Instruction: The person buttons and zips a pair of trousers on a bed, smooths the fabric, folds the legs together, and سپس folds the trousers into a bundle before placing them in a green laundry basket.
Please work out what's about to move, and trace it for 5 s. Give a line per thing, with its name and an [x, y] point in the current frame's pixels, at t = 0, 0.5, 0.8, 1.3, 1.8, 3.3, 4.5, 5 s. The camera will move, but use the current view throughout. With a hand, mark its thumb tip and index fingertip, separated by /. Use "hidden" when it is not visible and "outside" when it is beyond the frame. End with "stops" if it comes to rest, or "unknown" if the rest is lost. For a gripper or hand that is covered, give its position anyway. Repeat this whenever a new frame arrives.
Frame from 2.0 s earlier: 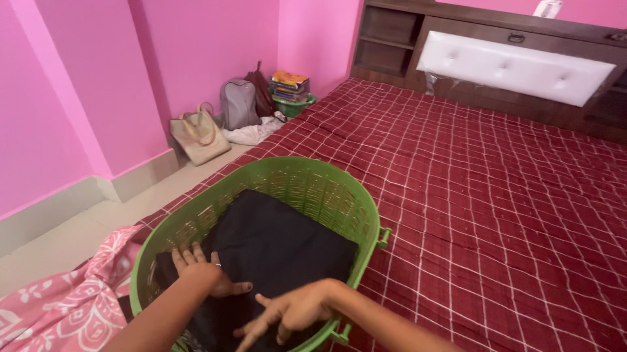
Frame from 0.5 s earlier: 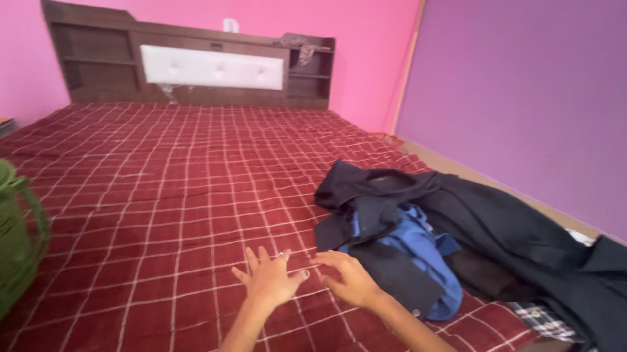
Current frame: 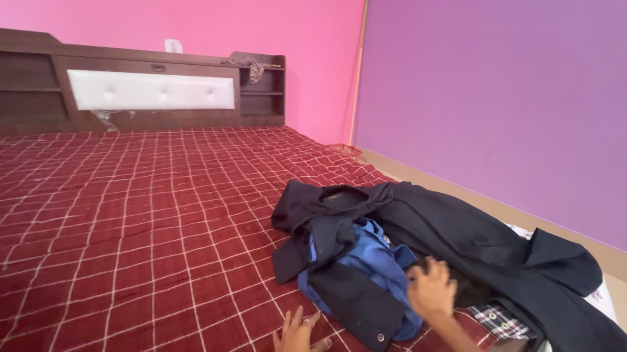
navy pinstriped trousers: [475, 249] [481, 249] [426, 243] [433, 261] [256, 293] outside outside outside
left hand: [329, 345]/[317, 314] [341, 307]/[331, 287] [365, 254]/[371, 259] outside [164, 265]/[203, 270] outside outside outside
right hand: [411, 286]/[411, 274] [446, 272]/[455, 275] [367, 341]/[390, 339] [404, 246]/[398, 247] [279, 275]/[273, 274] [243, 292]/[232, 276] [327, 196]/[295, 174] [227, 322]/[229, 295]

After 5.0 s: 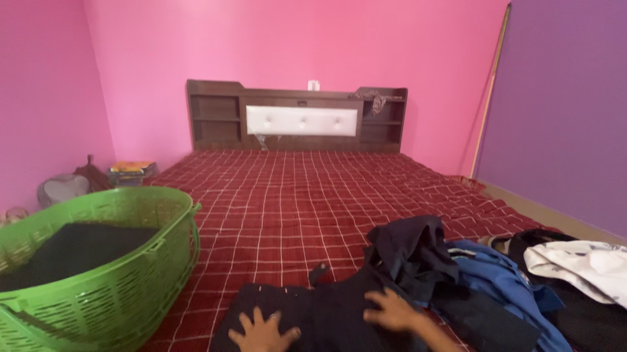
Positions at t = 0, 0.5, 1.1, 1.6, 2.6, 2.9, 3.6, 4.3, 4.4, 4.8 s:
navy pinstriped trousers: [318, 318] [322, 348] [325, 349] outside [326, 347] outside [333, 349] [342, 347] stops
left hand: [298, 335]/[276, 318] outside outside/[324, 341] outside [319, 348]/[306, 321] outside/[306, 331] [323, 330]/[316, 309] [332, 321]/[324, 313] [330, 316]/[325, 310] [328, 310]/[321, 305]
right hand: [364, 313]/[365, 293] outside/[383, 346] outside outside [335, 334]/[329, 309] [342, 348]/[331, 321] [347, 325]/[344, 314] [364, 294]/[364, 301] [368, 295]/[363, 295] [371, 297]/[363, 298]

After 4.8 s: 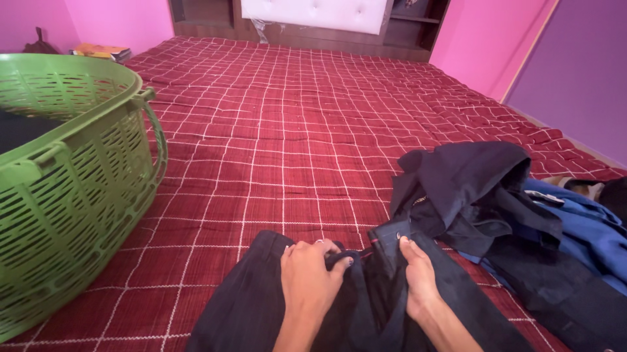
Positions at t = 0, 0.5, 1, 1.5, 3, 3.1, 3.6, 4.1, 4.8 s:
navy pinstriped trousers: [362, 303] [357, 308] [347, 313] [348, 321] [349, 299] [344, 301] [341, 310] [337, 315] [342, 317]
left hand: [347, 259]/[337, 250] [332, 263]/[334, 241] [314, 259]/[316, 245] [338, 248]/[332, 241] [322, 280]/[330, 243] [296, 266]/[312, 240] [320, 264]/[318, 242] [318, 251]/[319, 208] [324, 242]/[328, 215]
right hand: [405, 239]/[392, 239] [385, 244]/[385, 236] [375, 245]/[380, 252] [360, 252]/[365, 265] [362, 247]/[359, 238] [365, 243]/[361, 239] [350, 263]/[351, 247] [347, 264]/[345, 253] [353, 266]/[343, 254]

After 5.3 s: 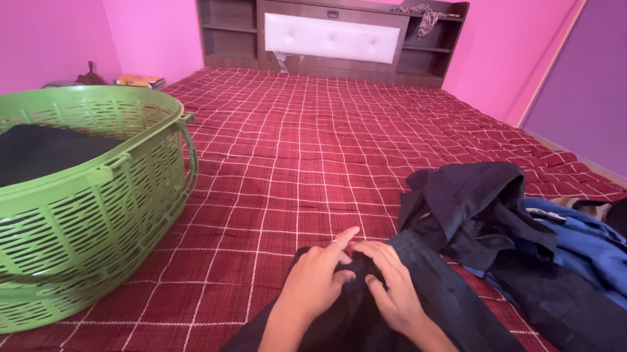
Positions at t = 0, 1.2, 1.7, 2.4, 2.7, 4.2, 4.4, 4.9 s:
navy pinstriped trousers: [358, 313] [354, 318] [351, 309] [354, 304] [356, 301] [602, 257] [456, 258] [514, 225]
left hand: [352, 276]/[355, 226] [332, 266]/[332, 258] [326, 275]/[300, 258] [281, 279]/[283, 256] [291, 275]/[283, 251] unknown
right hand: [369, 279]/[359, 251] [358, 278]/[369, 269] [384, 282]/[399, 261] [429, 266]/[431, 250] [431, 270]/[429, 250] unknown

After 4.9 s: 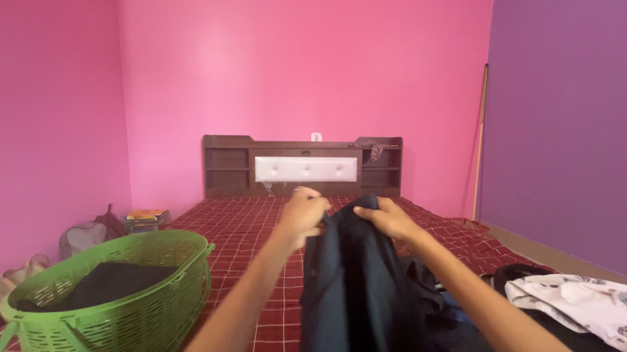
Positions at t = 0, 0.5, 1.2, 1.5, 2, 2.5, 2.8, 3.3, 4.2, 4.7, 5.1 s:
navy pinstriped trousers: [353, 284] [353, 285] [318, 278] [297, 267] [275, 263] [295, 259] [312, 276] outside outside outside outside
left hand: [326, 205]/[321, 199] [347, 189]/[347, 194] [337, 198]/[323, 171] [309, 167]/[292, 143] [227, 140]/[193, 114] [168, 148]/[123, 132] [168, 192]/[139, 191] [184, 327]/[189, 289] outside outside outside
right hand: [358, 209]/[354, 213] [345, 218]/[343, 210] [343, 221]/[346, 196] [333, 283]/[340, 262] [393, 333]/[393, 312] [454, 285]/[446, 265] [492, 264]/[490, 246] [447, 322]/[428, 308] outside [522, 283]/[516, 266] outside

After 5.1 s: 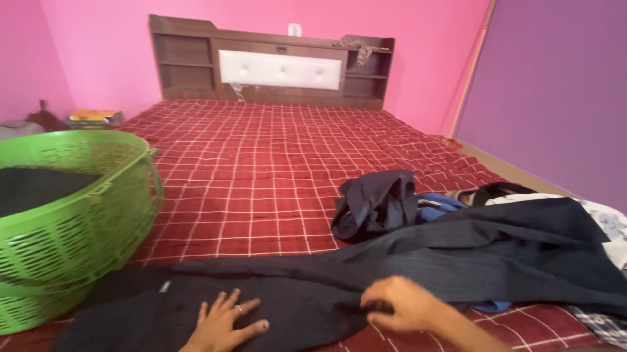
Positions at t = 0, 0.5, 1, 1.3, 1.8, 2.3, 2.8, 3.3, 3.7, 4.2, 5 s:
navy pinstriped trousers: [338, 288] [331, 282] [335, 294] [328, 293] [333, 294] [331, 295] [333, 295] [301, 235] outside outside outside
left hand: [264, 332]/[254, 304] [187, 340]/[212, 312] [193, 314]/[184, 298] [213, 319]/[229, 300] outside/[169, 313] outside/[120, 326] [137, 340]/outside [221, 185]/[222, 172] outside unknown
right hand: [374, 317]/[366, 300] [359, 308]/[349, 294] [356, 274]/[358, 266] [294, 324]/[295, 308] [298, 332]/[292, 310] [302, 332]/[298, 318] [298, 333]/[295, 319] [322, 257]/[329, 239] outside unknown

